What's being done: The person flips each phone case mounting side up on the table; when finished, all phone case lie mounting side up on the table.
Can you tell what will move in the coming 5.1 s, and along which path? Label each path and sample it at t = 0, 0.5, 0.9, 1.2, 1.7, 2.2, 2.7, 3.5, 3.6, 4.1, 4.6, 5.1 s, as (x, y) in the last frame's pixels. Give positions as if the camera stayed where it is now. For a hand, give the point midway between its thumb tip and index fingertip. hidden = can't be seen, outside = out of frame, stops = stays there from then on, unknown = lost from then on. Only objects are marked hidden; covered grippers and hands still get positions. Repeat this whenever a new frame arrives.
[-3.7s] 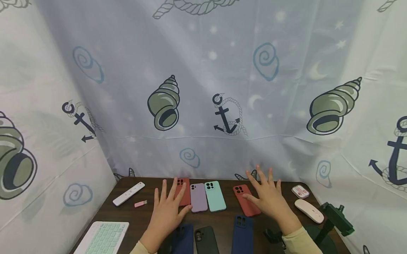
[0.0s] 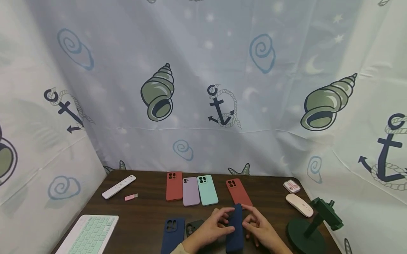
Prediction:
navy blue phone case: (235, 229) (234, 226) (233, 226) (233, 227) (239, 229) (240, 230) (241, 230) (240, 222) stops
black phone case: (193, 229) (193, 229) (193, 229) (193, 229) (193, 229) (193, 229) (193, 229) (193, 229) (193, 229) (202, 235) stops
left hand: (228, 217) (230, 217) (229, 215) (228, 215) (226, 220) (227, 226) (227, 226) (198, 215) (193, 218) (192, 222) (193, 220) (194, 218)
right hand: (238, 213) (234, 214) (234, 214) (234, 214) (237, 216) (240, 214) (240, 213) (210, 209) (207, 210) (199, 223) (199, 220) (201, 214)

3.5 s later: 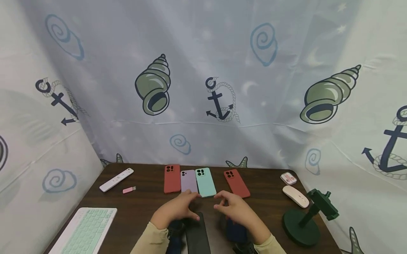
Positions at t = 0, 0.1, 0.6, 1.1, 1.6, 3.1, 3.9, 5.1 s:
black phone case: (198, 235) (198, 235) (199, 231) (199, 230) (199, 227) (199, 225) stops
left hand: (196, 208) (191, 211) (190, 215) (191, 213) (192, 211) (203, 208) (200, 208) (190, 208)
right hand: (208, 202) (204, 203) (196, 216) (197, 213) (199, 208) (201, 204) (200, 208) (202, 207)

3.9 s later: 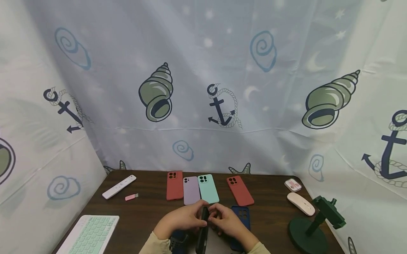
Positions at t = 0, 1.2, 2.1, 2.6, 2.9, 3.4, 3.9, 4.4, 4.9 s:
black phone case: (203, 231) (200, 230) (208, 231) (208, 231) (214, 220) stops
navy blue phone case: (180, 245) (180, 245) (180, 245) (180, 245) (180, 245) (180, 245) (178, 231) stops
left hand: (203, 214) (193, 215) (196, 217) (194, 213) (178, 210) (159, 213) (162, 220) stops
right hand: (203, 215) (205, 214) (207, 211) (209, 210) (198, 210) (180, 217) stops

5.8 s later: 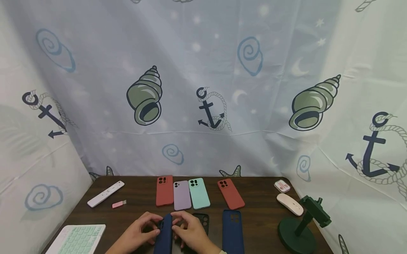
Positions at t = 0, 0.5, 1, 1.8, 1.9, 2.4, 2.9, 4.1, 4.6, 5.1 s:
left hand: (155, 223) (159, 218) (160, 216) (154, 216) (154, 216) (152, 218) (154, 222) (158, 190) (156, 193) (153, 193)
right hand: (167, 221) (164, 221) (163, 221) (163, 232) (164, 231) (167, 227) (168, 225) (165, 192) stops

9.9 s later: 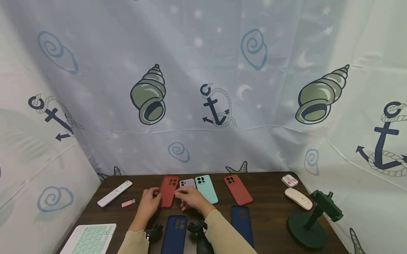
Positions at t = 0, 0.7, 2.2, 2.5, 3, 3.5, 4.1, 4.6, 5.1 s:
lavender phone case: (187, 184) (189, 194) (190, 194) (189, 193) stops
left hand: (155, 190) (176, 191) (182, 197) (184, 197) (187, 193) (185, 191) (181, 189) (178, 191) (177, 195)
right hand: (170, 192) (189, 190) (192, 196) (193, 193) (189, 191) (186, 191) (187, 199) (186, 204) (187, 204)

